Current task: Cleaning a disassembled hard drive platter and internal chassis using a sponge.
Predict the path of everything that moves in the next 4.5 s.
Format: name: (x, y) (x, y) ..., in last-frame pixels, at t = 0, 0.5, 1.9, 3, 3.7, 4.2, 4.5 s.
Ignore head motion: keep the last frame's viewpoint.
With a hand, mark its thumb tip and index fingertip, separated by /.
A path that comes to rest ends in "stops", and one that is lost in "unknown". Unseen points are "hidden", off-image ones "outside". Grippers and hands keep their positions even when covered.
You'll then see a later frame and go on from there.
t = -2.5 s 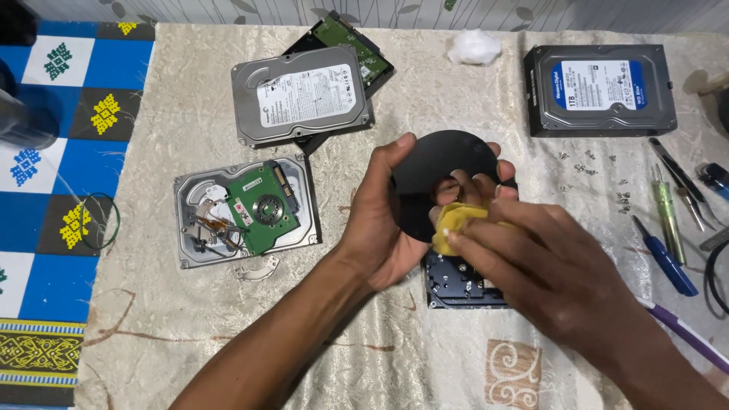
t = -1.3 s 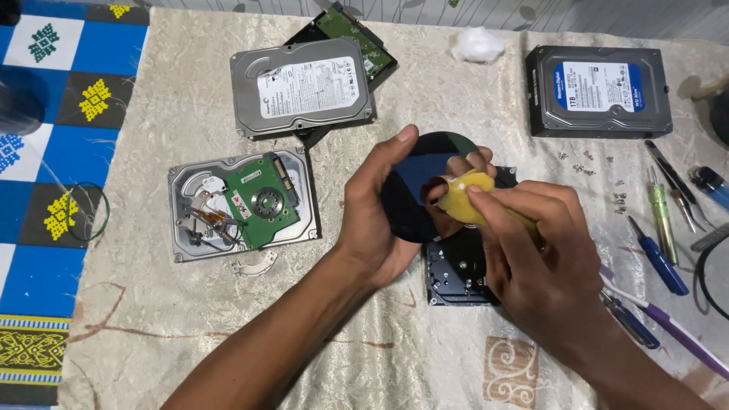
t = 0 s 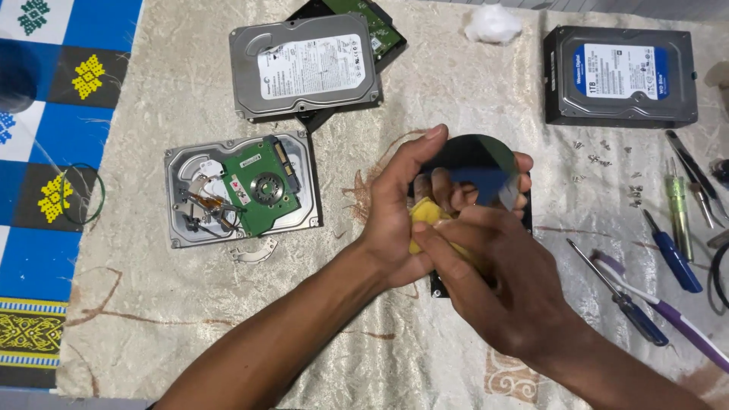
round mirrored hard drive platter: (464, 190) (470, 194) (461, 193) (470, 206) (442, 175) (448, 176) (452, 180)
yellow sponge: (435, 231) (484, 216) (504, 202) (514, 190) (486, 200) (470, 210) (436, 225)
left hand: (442, 130)/(516, 161) (445, 126)/(509, 162) (441, 119)/(513, 149) (456, 137)/(510, 155) (418, 114)/(473, 117) (413, 117)/(478, 122) (424, 126)/(488, 125)
right hand: (431, 254)/(425, 243) (498, 240)/(493, 204) (498, 240)/(505, 228) (528, 203)/(516, 180) (493, 213)/(492, 193) (472, 225)/(479, 200) (448, 254)/(441, 219)

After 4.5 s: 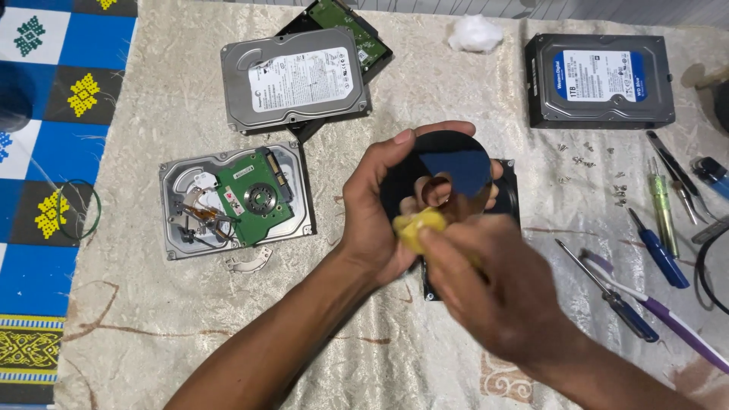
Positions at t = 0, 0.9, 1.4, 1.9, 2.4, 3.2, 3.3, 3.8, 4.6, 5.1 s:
round mirrored hard drive platter: (436, 187) (436, 193) (435, 195) (427, 188) (412, 178) (417, 184) (416, 191) (418, 184) (436, 194) (446, 211)
yellow sponge: (425, 231) (416, 245) (479, 191) (461, 206) (438, 218) (427, 261) (486, 243) (415, 252) (426, 235) (497, 179)
left hand: (406, 135)/(469, 133) (412, 144)/(468, 138) (413, 141)/(467, 144) (401, 138)/(458, 127) (377, 127)/(441, 120) (386, 131)/(453, 127) (383, 141)/(457, 135) (388, 130)/(452, 126) (409, 143)/(473, 146) (437, 160)/(484, 164)
right hand: (438, 259)/(430, 225) (434, 272)/(421, 244) (487, 203)/(481, 188) (459, 226)/(470, 200) (455, 238)/(441, 220) (431, 272)/(422, 253) (499, 250)/(492, 236) (414, 270)/(408, 246) (422, 244)/(423, 259) (499, 203)/(497, 178)

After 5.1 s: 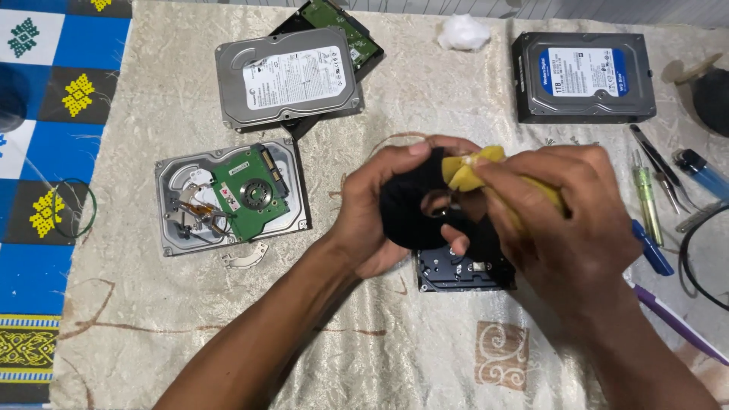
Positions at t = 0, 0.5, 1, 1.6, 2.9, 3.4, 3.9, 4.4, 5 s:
round mirrored hard drive platter: (435, 202) (441, 238) (444, 208) (453, 206) (420, 166) (420, 168) (421, 181) (407, 172) (411, 174)
yellow sponge: (484, 171) (513, 209) (527, 195) (516, 179) (482, 191) (474, 197) (490, 191) (463, 198) (471, 206)
left hand: (426, 152)/(471, 156) (424, 122)/(505, 215) (404, 112)/(501, 169) (442, 146)/(445, 210) (377, 113)/(441, 151) (382, 117)/(457, 133) (374, 144)/(459, 139) (371, 111)/(446, 121) (376, 116)/(446, 124)
right hand: (487, 195)/(484, 169) (488, 215)/(482, 184) (490, 199)/(494, 182) (500, 173)/(512, 177) (459, 201)/(466, 178) (451, 206)/(460, 184) (472, 198)/(469, 171) (436, 218)/(441, 188) (450, 223)/(442, 202)

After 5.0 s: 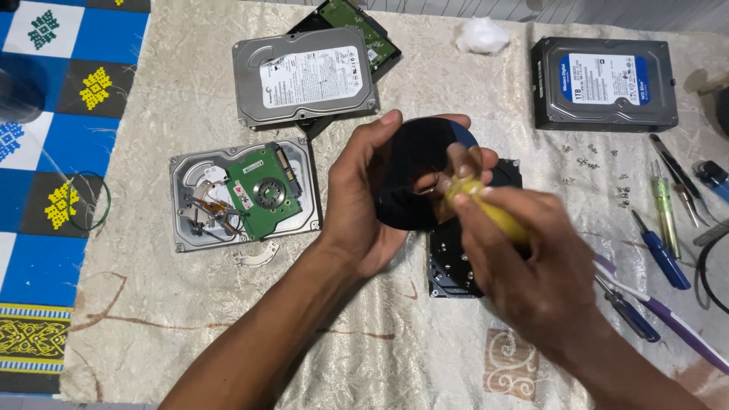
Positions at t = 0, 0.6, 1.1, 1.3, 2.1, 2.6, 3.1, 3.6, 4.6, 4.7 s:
round mirrored hard drive platter: (426, 175) (412, 170) (415, 169) (412, 164) (411, 163) (414, 163) (418, 168) (442, 201) (431, 176) (432, 177)
yellow sponge: (485, 208) (464, 224) (435, 238) (461, 214) (465, 210) (495, 200) (511, 197) (541, 192) (473, 207) (463, 217)
left hand: (393, 115)/(463, 125) (380, 113)/(448, 126) (385, 107)/(451, 121) (375, 105)/(447, 115) (377, 100)/(447, 120) (382, 101)/(452, 120) (384, 111)/(448, 123) (437, 125)/(486, 158) (404, 112)/(447, 168) (407, 116)/(454, 163)
right hand: (463, 225)/(455, 204) (442, 248)/(443, 219) (417, 252)/(406, 220) (450, 236)/(437, 208) (448, 240)/(433, 209) (469, 212)/(464, 188) (481, 208)/(487, 187) (503, 188)/(519, 155) (453, 232)/(453, 200) (454, 255)/(451, 222)

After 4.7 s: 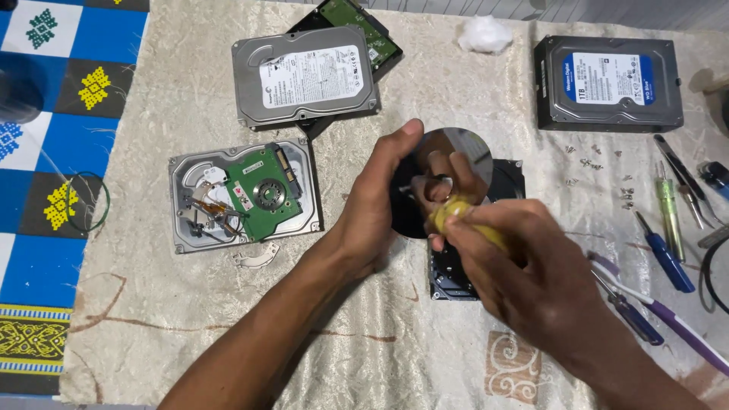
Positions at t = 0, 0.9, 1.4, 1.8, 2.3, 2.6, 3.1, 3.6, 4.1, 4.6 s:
round mirrored hard drive platter: (440, 184) (475, 218) (452, 204) (454, 211) (444, 195) (457, 220) (444, 191) (455, 207) (460, 197) (475, 168)
yellow sponge: (469, 223) (600, 185) (526, 216) (526, 216) (441, 297) (490, 211) (480, 226) (515, 200) (497, 208) (476, 235)
left hand: (415, 124)/(461, 171) (462, 165)/(522, 218) (432, 143)/(493, 177) (434, 152)/(473, 170) (412, 133)/(481, 200) (462, 164)/(502, 191) (412, 133)/(478, 160) (440, 158)/(490, 172) (433, 157)/(443, 203) (452, 186)/(491, 153)
right hand: (460, 262)/(457, 228) (592, 154)/(610, 152) (500, 233)/(501, 206) (506, 211)/(530, 175) (415, 292)/(413, 273) (450, 230)/(482, 186) (503, 243)/(473, 227) (489, 219)/(500, 183) (464, 224)/(478, 209) (466, 233)/(468, 204)

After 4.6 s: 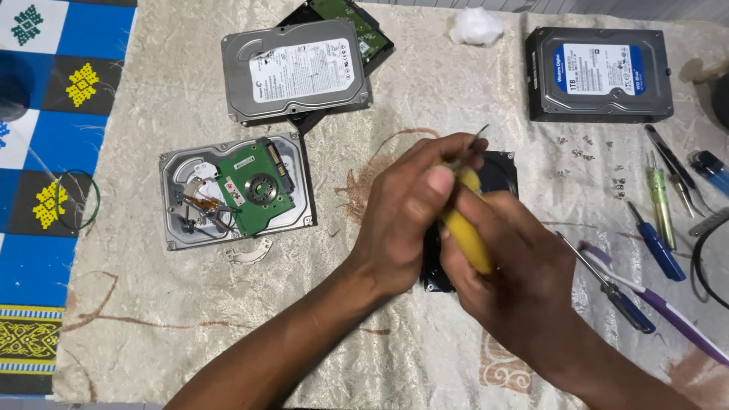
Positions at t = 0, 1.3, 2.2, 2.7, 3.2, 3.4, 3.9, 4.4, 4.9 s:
round mirrored hard drive platter: (462, 158) (445, 190) (468, 202) (493, 213) (503, 186) (447, 191) (468, 199) (483, 210) (451, 211)
yellow sponge: (466, 225) (468, 223) (489, 235) (555, 241) (514, 232) (464, 235) (497, 234) (542, 238) (513, 241)
left hand: (439, 175)/(479, 143) (490, 232)/(455, 115) (473, 288)/(486, 131) (494, 251)/(523, 158) (463, 253)/(471, 124) (480, 257)/(481, 172) (469, 272)/(477, 120) (469, 260)/(501, 148) (448, 279)/(491, 142)
right hand: (457, 225)/(457, 194) (444, 261)/(456, 201) (457, 247)/(471, 207) (480, 249)/(468, 223) (461, 258)/(492, 193) (444, 236)/(446, 207) (472, 259)/(464, 195) (525, 194)/(502, 217) (479, 248)/(473, 235)

